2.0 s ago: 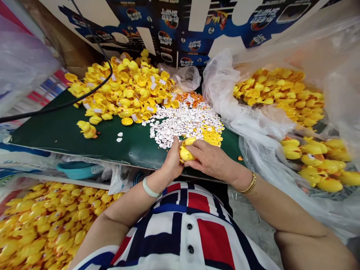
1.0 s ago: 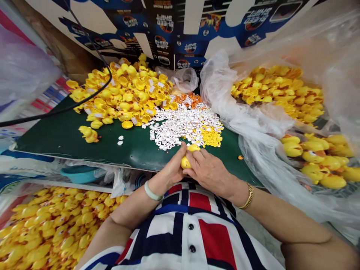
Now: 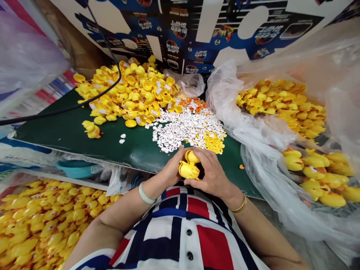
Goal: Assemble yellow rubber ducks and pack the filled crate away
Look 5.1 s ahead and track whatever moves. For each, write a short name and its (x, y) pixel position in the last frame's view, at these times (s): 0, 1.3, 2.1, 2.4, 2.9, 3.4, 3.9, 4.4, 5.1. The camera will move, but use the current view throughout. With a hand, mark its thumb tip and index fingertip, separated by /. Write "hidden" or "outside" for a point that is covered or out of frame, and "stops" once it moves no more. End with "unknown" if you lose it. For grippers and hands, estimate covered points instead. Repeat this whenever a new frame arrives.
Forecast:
assembled yellow toy duck: (189, 166) (185, 166) (186, 155) (186, 156) (187, 156) (186, 163) (186, 157) (175, 158) hidden
left hand: (184, 144)/(197, 150) (193, 169)/(195, 155) (187, 160)/(186, 142) (191, 150)/(189, 142) (191, 144)/(190, 144) (193, 173)/(194, 152) (185, 148)/(182, 144) (176, 140)/(181, 146) (83, 166)/(79, 161)
right hand: (184, 183)/(190, 151) (182, 185)/(185, 153) (184, 172)/(191, 149) (179, 172)/(189, 151) (182, 169)/(189, 155) (184, 173)/(186, 159) (180, 170)/(186, 153) (178, 170)/(179, 156) (163, 155)/(168, 154)

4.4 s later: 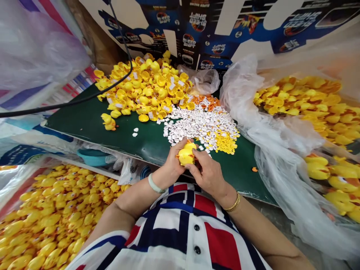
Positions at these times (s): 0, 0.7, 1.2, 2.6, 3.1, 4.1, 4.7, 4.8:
yellow duck half shell with white label: (109, 122) (109, 122) (113, 117) (202, 153) (197, 145) (200, 147) (202, 151) (204, 152)
left hand: (188, 136)/(193, 142) (101, 154)/(98, 150) (122, 115)/(117, 113) (208, 150)/(205, 143) (198, 132)/(204, 137) (205, 126)/(209, 136) (212, 138)/(211, 140) (212, 139)/(212, 139)
right hand: (189, 166)/(191, 152) (174, 151)/(179, 150) (175, 149)/(176, 150) (218, 143)/(216, 143) (220, 114)/(215, 115) (214, 131)/(209, 132) (216, 142)/(211, 139) (216, 142)/(211, 139)

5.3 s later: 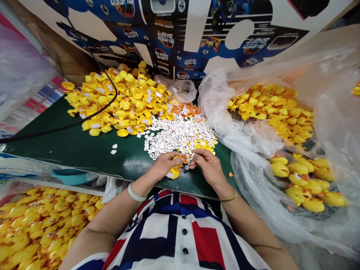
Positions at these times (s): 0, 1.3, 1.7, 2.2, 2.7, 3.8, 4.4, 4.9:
yellow duck half shell with white label: (174, 170) (177, 157) (180, 160) (179, 170) (170, 158) (183, 147) (182, 148) (181, 149)
small orange duck beak: (183, 158) (190, 154) (189, 156) hidden hidden hidden hidden hidden
left hand: (186, 159)/(185, 158) (178, 139)/(184, 147) (181, 143)/(188, 149) (184, 159)/(190, 158) (174, 148)/(179, 144) (184, 137)/(186, 136) stops
right hand: (193, 156)/(191, 153) (190, 158)/(189, 150) (188, 158)/(185, 151) (189, 171)/(183, 157) (200, 162)/(199, 162) (195, 159)/(187, 156) (226, 118)/(225, 113) unknown

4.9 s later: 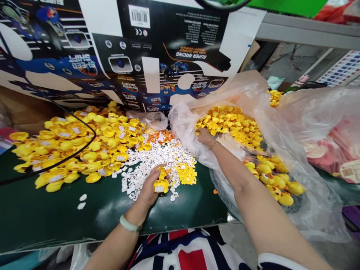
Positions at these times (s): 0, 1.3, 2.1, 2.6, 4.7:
yellow duck half shell with white label: (161, 181) (161, 196) (158, 197) (162, 184) hidden
plain yellow duck half shell: hidden (171, 191) (160, 192) (163, 179) hidden
left hand: (161, 170)/(165, 166) (154, 174)/(170, 178) (155, 176)/(163, 173) (165, 190)/(161, 171) (30, 245)/(25, 243)

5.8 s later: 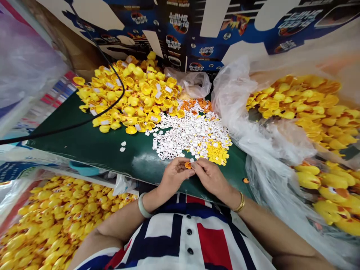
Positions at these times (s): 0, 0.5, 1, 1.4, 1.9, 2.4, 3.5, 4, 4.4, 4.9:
small orange duck beak: (188, 165) (177, 165) (178, 162) (182, 162) (185, 163) (196, 142) (204, 134) hidden hidden hidden
yellow duck half shell with white label: hidden hidden hidden hidden hidden hidden (193, 138) (194, 149) (192, 149) (187, 137)
left hand: (194, 172)/(190, 163) (179, 168)/(180, 162) (181, 166)/(181, 160) (185, 166)/(184, 160) (188, 167)/(187, 161) (195, 140)/(195, 144) (199, 137)/(198, 130) (199, 138)/(202, 137) (197, 131)/(204, 139) (189, 121)/(195, 123)
right hand: (192, 164)/(194, 173) (192, 162)/(192, 163) (190, 163)/(190, 162) (190, 162)/(185, 163) (190, 162)/(188, 163) (196, 147)/(199, 138) (205, 138)/(202, 131) (202, 144)/(196, 137) (200, 146)/(194, 138) (253, 109)/(250, 104)

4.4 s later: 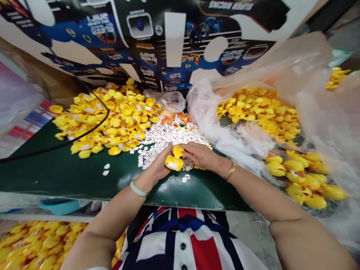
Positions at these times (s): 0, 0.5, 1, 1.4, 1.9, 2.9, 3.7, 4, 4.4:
yellow duck half shell with white label: (175, 159) (170, 149) (160, 144) (169, 152) (174, 151) (178, 159) (177, 160) (178, 161) (180, 164)
plain yellow duck half shell: hidden hidden (233, 114) (213, 155) (219, 158) (219, 158) (220, 171) (216, 175) (207, 165)
left hand: (176, 142)/(185, 148) (168, 134)/(175, 136) (157, 132)/(165, 130) (167, 139)/(174, 137) (175, 138)/(179, 137) (177, 147)/(179, 149) (175, 147)/(178, 149) (178, 148)/(182, 149) (172, 145)/(187, 152)
right hand: (182, 155)/(176, 149) (223, 117)/(220, 112) (227, 118)/(231, 113) (225, 164)/(216, 155) (199, 168)/(199, 169) (186, 177)/(180, 168) (224, 171)/(223, 166) (220, 183)/(222, 167) (203, 178)/(200, 161)

